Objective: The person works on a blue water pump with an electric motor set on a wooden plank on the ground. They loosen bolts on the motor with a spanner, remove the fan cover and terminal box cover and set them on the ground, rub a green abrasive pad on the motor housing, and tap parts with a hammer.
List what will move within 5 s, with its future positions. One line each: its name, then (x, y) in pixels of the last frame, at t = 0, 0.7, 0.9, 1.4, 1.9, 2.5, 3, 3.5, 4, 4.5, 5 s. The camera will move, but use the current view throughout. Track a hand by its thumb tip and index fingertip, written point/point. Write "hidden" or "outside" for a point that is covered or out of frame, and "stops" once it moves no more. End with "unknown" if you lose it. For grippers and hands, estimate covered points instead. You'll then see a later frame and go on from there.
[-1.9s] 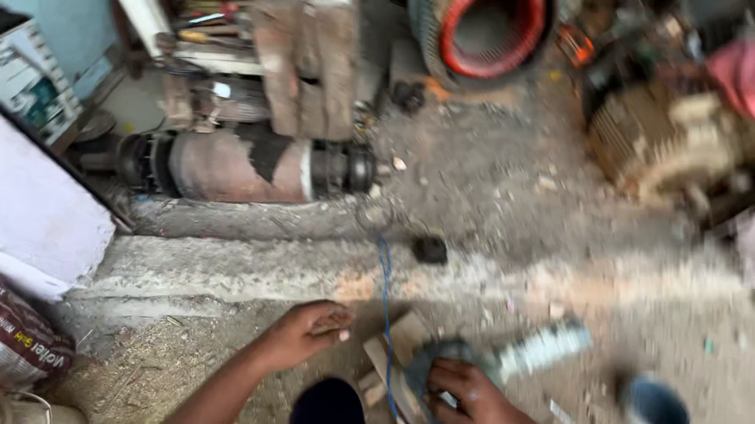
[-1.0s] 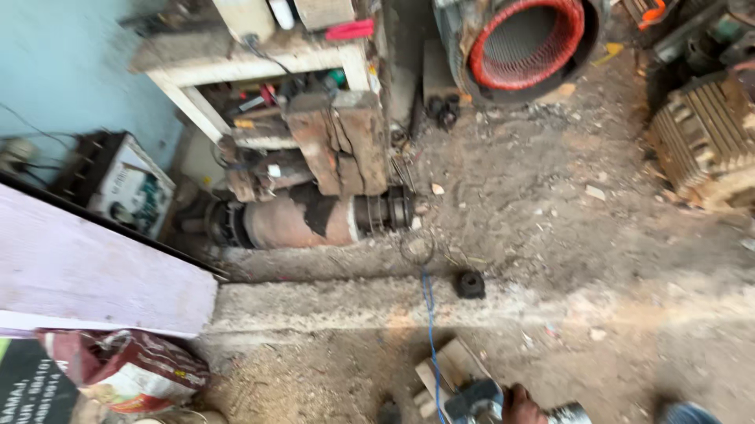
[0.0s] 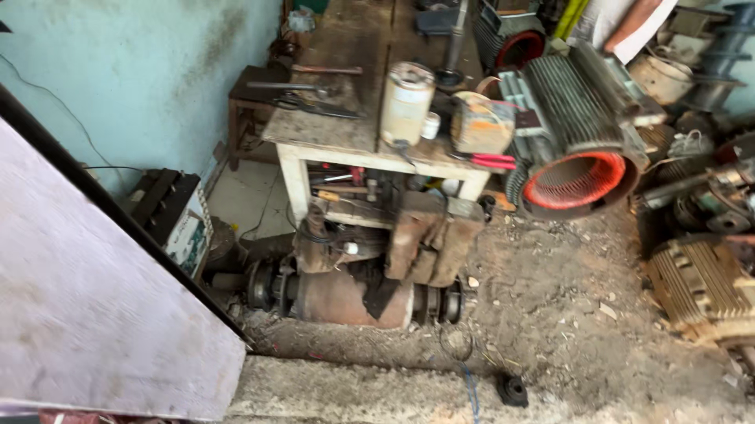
thin metal split pin: hidden hidden hidden hidden hidden (695, 216) (753, 178) (738, 121) (688, 85) (633, 51) (564, 30)
left hand: (319, 422)/(314, 413) (290, 217)/(285, 210) (306, 167)/(288, 142) (304, 197)/(288, 155) (451, 282)/(446, 282) (685, 213)/(686, 216) (743, 170)/(736, 169) (732, 120)/(729, 125) (683, 90)/(680, 96) (636, 47)/(632, 48) (571, 30)/(567, 29)
right hand: (476, 404)/(487, 412) (345, 176)/(353, 176) (336, 154)/(344, 153) (347, 246)/(352, 240) (544, 343)/(548, 341) (705, 223)/(704, 220) outside (748, 120)/(746, 118) (696, 78)/(693, 76) (632, 54)/(629, 54) (566, 32)/(562, 30)

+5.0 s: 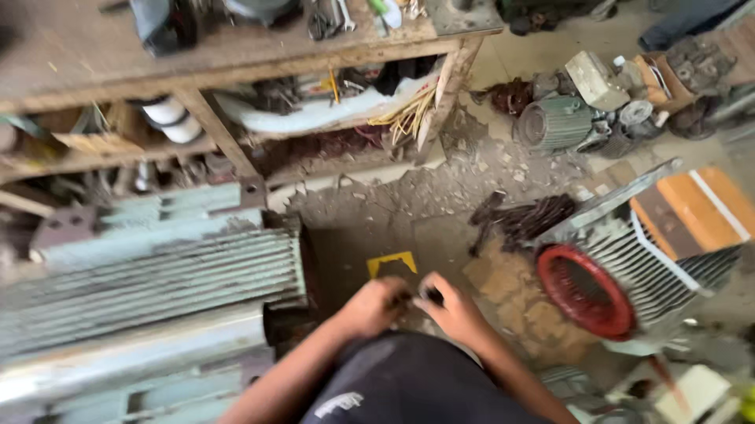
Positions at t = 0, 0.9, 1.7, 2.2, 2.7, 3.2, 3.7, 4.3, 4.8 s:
ball-peen hammer: hidden outside (238, 275) outside outside outside outside outside outside
thin metal split pin: (414, 297) hidden outside outside outside hidden hidden hidden hidden
left hand: (407, 310)/(408, 300) (349, 289)/(336, 294) outside outside outside outside outside outside outside
right hand: (419, 306)/(426, 296) (307, 14)/(309, 4) (228, 293)/(237, 287) outside outside outside outside outside outside

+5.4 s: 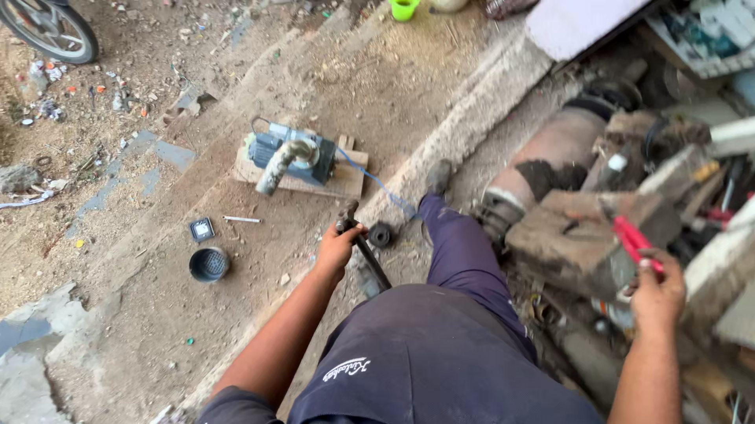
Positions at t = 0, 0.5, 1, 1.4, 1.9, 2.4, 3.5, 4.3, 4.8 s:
ball-peen hammer: (361, 245) (354, 127) (276, 48) (210, 1) (194, 29) (216, 77) (218, 117) (233, 118) (236, 119)
red-handled pliers: (630, 238) (500, 61) outside outside (156, 5) (181, 83) (237, 185) hidden hidden
left hand: (359, 226)/(359, 225) (347, 111)/(344, 113) (255, 33)/(254, 38) outside (174, 39)/(178, 41) (210, 93)/(212, 96) (226, 124)/(229, 127) (251, 128)/(246, 155) (252, 132)/(246, 156)
right hand: (642, 260)/(644, 251) (521, 71)/(516, 64) outside outside outside (163, 59)/(164, 73) (218, 111)/(222, 126) (225, 121)/(239, 119) (227, 122)/(240, 120)

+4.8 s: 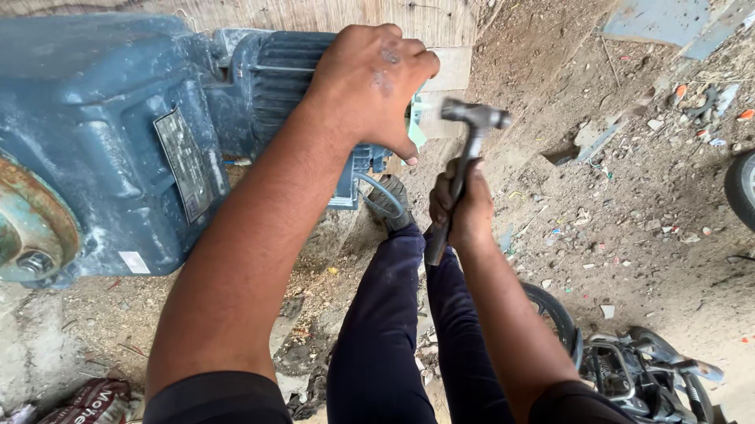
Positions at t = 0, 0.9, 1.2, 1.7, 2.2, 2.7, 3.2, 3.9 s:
ball-peen hammer: (461, 172) (452, 173) (463, 173) (437, 184) (427, 199) (434, 197) (438, 196) (417, 202)
right hand: (485, 159)/(450, 172) (469, 159)/(440, 179) (487, 162)/(452, 180) (458, 171)/(424, 190) (451, 181)/(418, 202) (458, 187)/(423, 200) (462, 187)/(426, 199) (443, 189)/(410, 202)

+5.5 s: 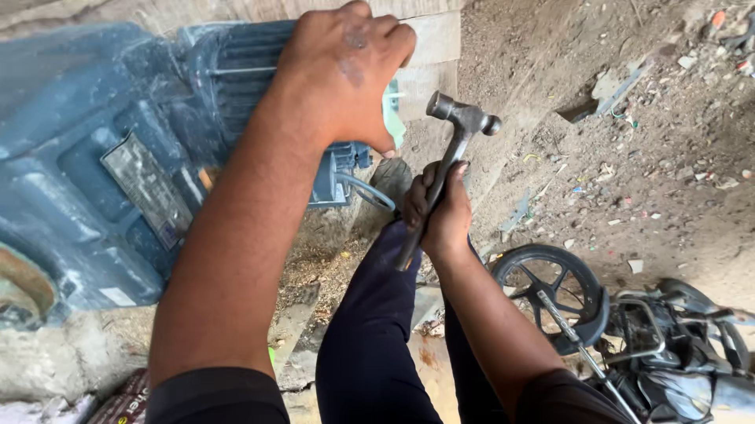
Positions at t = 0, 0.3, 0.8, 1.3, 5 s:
ball-peen hammer: (441, 179) (445, 173) (489, 96) hidden hidden
left hand: (386, 151)/(395, 52) (388, 151)/(394, 53) (402, 17)/(380, 1) (341, 87)/(349, 74) unknown
right hand: (465, 166)/(428, 182) (468, 166)/(432, 180) (478, 112)/(495, 71) outside (425, 96)/(427, 96)

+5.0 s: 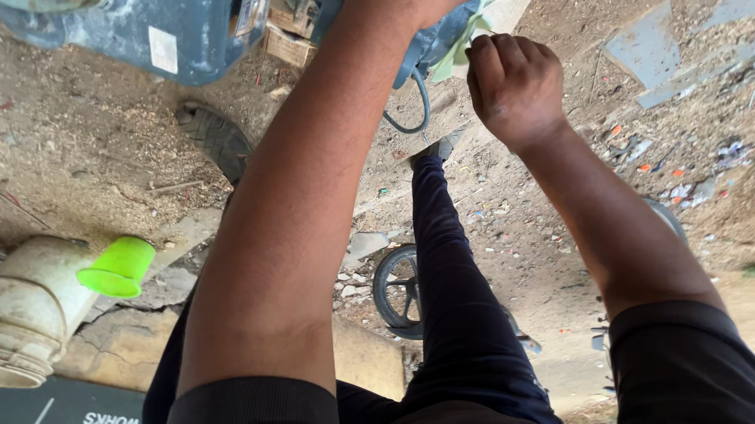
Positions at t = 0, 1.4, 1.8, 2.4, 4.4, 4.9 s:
ball-peen hammer: hidden hidden hidden outside (496, 131) (492, 118)
right hand: (479, 50)/(482, 51) (525, 5)/outside unknown

